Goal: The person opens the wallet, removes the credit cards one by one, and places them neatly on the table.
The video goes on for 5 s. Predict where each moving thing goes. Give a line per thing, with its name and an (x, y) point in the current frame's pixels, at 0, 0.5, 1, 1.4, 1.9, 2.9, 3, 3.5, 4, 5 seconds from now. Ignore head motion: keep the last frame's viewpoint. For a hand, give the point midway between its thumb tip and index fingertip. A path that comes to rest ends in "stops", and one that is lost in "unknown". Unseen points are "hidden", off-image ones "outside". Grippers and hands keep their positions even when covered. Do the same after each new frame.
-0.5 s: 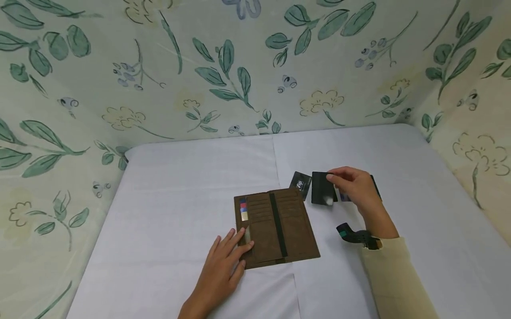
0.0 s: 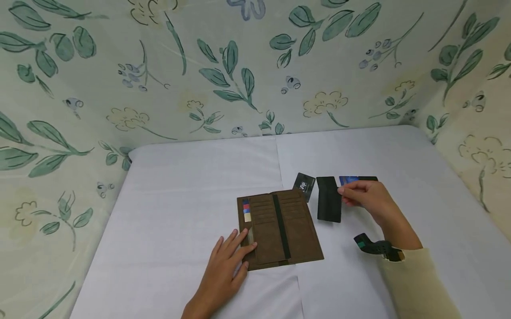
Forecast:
glossy black card: (330, 205) (337, 219) stops
right hand: (344, 191) (348, 206) (350, 210) (351, 211) (352, 213) (333, 207) (318, 212) (266, 244) (259, 258) (305, 238)

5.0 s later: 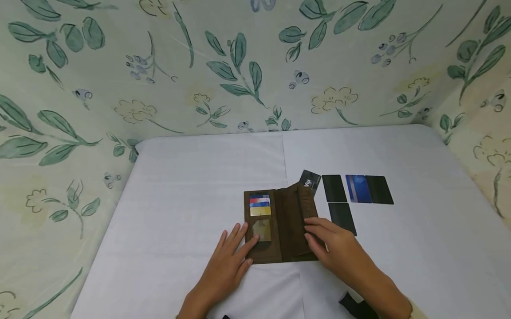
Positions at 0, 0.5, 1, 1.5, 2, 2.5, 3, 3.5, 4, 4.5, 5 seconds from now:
right hand: (309, 236) (319, 242) (311, 242) (295, 226) (273, 197) (268, 205) stops

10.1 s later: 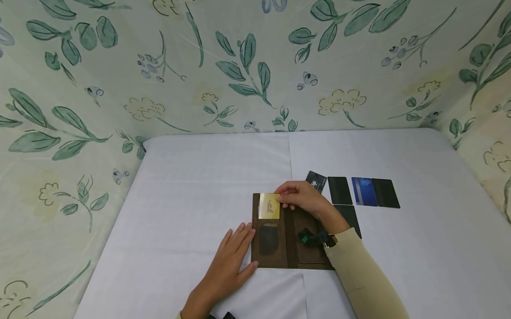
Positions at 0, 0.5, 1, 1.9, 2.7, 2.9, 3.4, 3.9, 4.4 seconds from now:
gold card: (269, 206) (269, 202) (268, 194) (256, 180) (271, 178) stops
right hand: (280, 197) (282, 190) (285, 184) (268, 165) (282, 163) (281, 167) (273, 175) (273, 177) (276, 202)

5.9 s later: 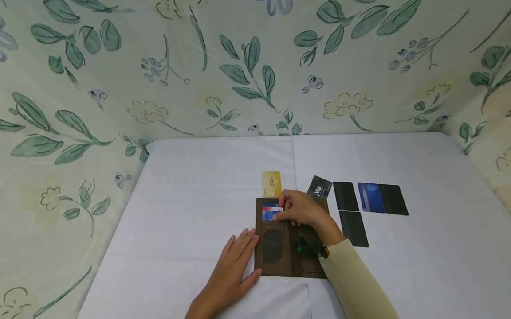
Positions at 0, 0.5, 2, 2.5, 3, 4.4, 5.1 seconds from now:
blue VIP card: (271, 216) (271, 214) (272, 211) (273, 210) (273, 208) (274, 193) (263, 180)
right hand: (281, 213) (281, 213) (282, 206) (286, 203) (287, 199) (291, 184) (278, 168)

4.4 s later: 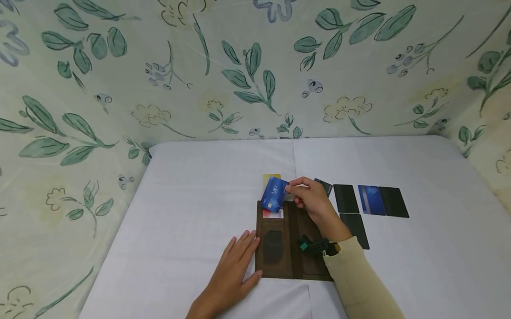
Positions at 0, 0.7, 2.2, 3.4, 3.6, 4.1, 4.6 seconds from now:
blue VIP card: (275, 195) (264, 182) (254, 185) stops
right hand: (291, 186) (278, 171) (268, 175) (279, 181) (281, 187) (284, 200) (283, 206)

